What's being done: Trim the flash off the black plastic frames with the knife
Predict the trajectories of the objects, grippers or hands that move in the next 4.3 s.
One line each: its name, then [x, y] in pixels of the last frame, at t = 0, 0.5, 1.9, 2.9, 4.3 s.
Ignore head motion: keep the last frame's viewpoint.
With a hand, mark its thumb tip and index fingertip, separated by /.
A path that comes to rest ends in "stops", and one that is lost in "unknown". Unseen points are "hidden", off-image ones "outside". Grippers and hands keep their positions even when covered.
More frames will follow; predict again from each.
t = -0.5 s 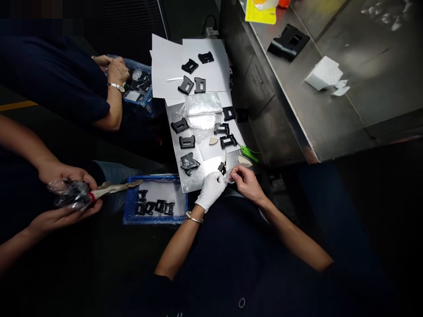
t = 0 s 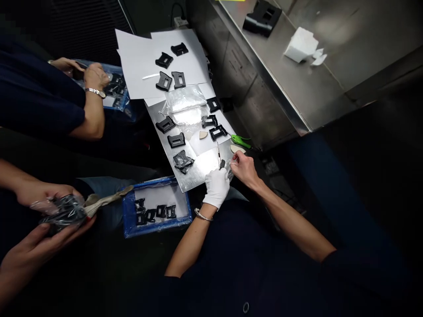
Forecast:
black plastic frame: [222, 166] [205, 177] [218, 227] [182, 218] [181, 240]
small clear plastic bag: [229, 171] [227, 179] [218, 227] [182, 217] [182, 240]
left hand: [227, 174]/[224, 177] [209, 181]/[207, 173] [222, 235]/[217, 222] unknown
right hand: [233, 164]/[233, 163] [232, 180]/[235, 177] [225, 239]/[224, 241] [184, 230]/[184, 233] [191, 237]/[187, 238]

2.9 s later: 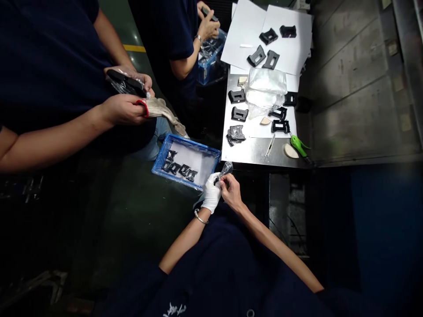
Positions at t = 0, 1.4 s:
black plastic frame: [225, 173] [204, 194]
small clear plastic bag: [225, 172] [205, 194]
right hand: [221, 183]/[220, 185] [213, 197]/[210, 195]

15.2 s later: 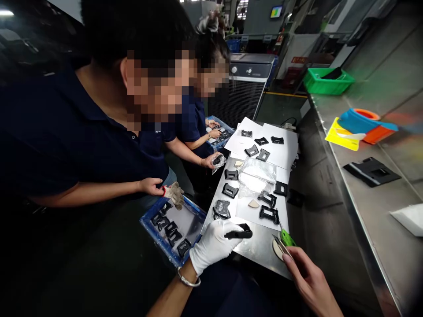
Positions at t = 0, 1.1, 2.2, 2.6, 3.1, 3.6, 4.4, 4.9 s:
black plastic frame: [239, 232] [243, 236] [245, 238] [244, 237] [246, 235] [252, 234] [254, 232] [255, 237]
thin metal trimming knife: [282, 247] [251, 235] [258, 252] [260, 249] [281, 248] [288, 242] [291, 260] [293, 256]
left hand: [246, 238]/[250, 234] [251, 243]/[256, 232] [253, 245]/[255, 237] [254, 246]/[255, 237] [249, 233]/[251, 235] [253, 236]/[249, 234] [259, 248]/[255, 243] [256, 256]/[254, 252]
right hand: [284, 258]/[283, 253] [263, 244]/[273, 245] [265, 253]/[275, 256] [265, 253]/[273, 255] [283, 251]/[282, 252] [279, 241]/[276, 244] [269, 247]/[281, 267] [271, 242]/[282, 259]

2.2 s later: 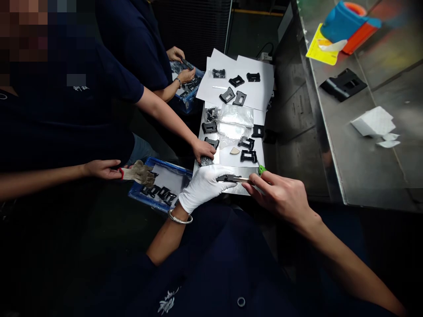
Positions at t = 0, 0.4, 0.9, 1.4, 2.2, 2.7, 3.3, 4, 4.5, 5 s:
black plastic frame: [229, 178] [228, 177] [230, 174] [235, 172] [237, 170] [238, 174] [245, 179] [243, 176] [239, 178] [226, 173]
thin metal trimming knife: [243, 180] [245, 177] [267, 170] [273, 162] [275, 179] [275, 176] [285, 174] [276, 173] [268, 179] [248, 189]
left hand: [236, 181]/[238, 174] [238, 181]/[238, 174] [232, 172]/[235, 173] [236, 173]/[232, 173] [243, 181]/[238, 179] [241, 189]/[239, 186] [241, 194]/[240, 195] [240, 187]/[239, 190] [240, 189]/[227, 154] [238, 182]/[228, 155]
right hand: [248, 184]/[256, 183] [248, 184]/[255, 183] [263, 177]/[262, 179] [260, 170]/[257, 174] [251, 178]/[261, 190] [253, 173]/[262, 184] [259, 173]/[253, 169] [262, 170]/[266, 179] [250, 177]/[246, 170] [236, 187]/[245, 197]

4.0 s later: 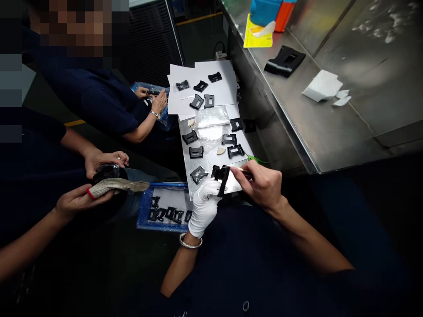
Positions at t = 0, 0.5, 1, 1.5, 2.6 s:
black plastic frame: [221, 179] [215, 184] [205, 181] [209, 184] [213, 186]
thin metal trimming knife: [238, 171] [236, 178] [221, 193] [224, 189] [234, 171]
left hand: [221, 191]/[222, 194] [213, 197]/[197, 165] [220, 186]/[201, 164] [225, 187]/[207, 167] [220, 185]/[213, 168]
right hand: [233, 169]/[243, 175] [225, 179]/[223, 172] [215, 193]/[228, 199] [217, 189]/[232, 195] [243, 167]/[245, 162]

